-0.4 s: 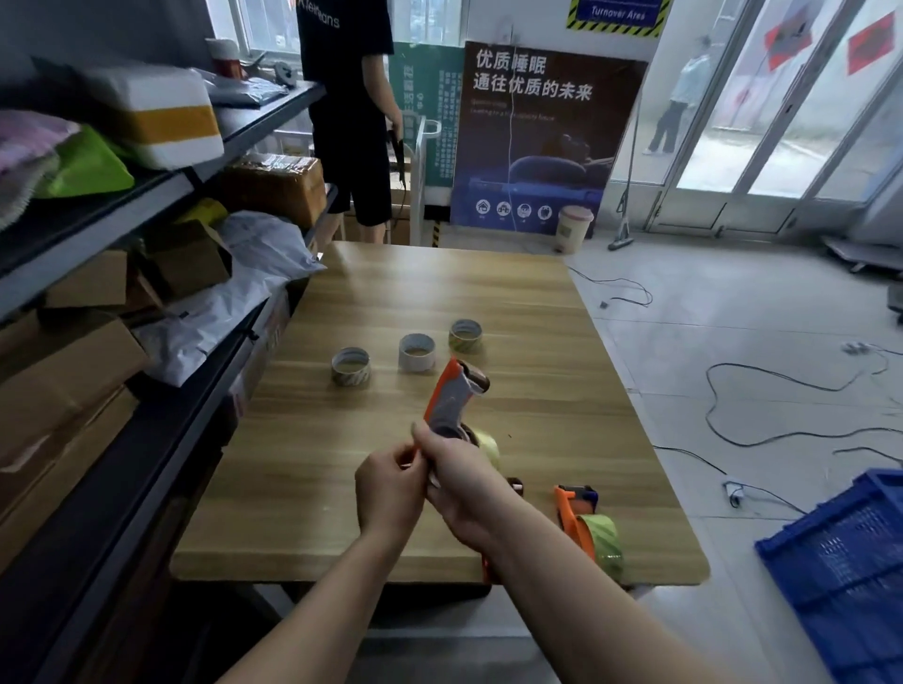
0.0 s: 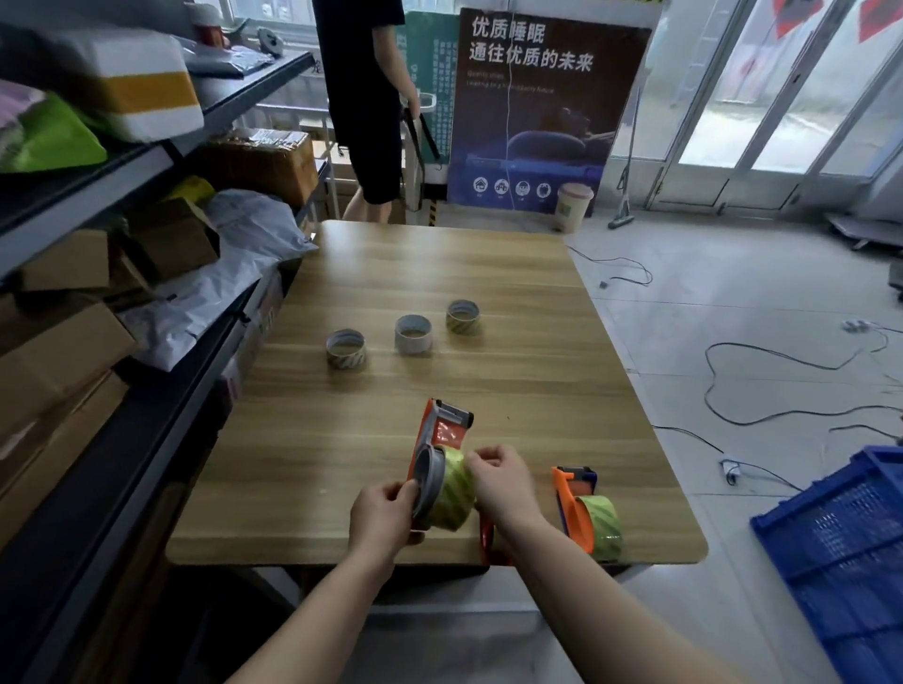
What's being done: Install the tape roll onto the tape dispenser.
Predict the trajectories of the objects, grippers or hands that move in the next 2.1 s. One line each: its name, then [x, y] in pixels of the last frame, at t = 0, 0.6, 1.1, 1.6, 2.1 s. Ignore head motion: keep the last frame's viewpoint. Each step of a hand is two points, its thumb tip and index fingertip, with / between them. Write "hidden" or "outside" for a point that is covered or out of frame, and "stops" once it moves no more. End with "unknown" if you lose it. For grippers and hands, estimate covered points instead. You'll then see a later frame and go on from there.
orange and grey tape dispenser with yellow-green roll: [442, 470] [428, 520] stops
left hand: [415, 481]/[423, 492] [416, 529]/[421, 553] [420, 557]/[413, 566] [391, 496]/[408, 514] [395, 495]/[417, 511]
right hand: [468, 445]/[465, 454] [415, 517]/[441, 485] [411, 521]/[439, 487] [403, 536]/[432, 495] [419, 553]/[432, 495]

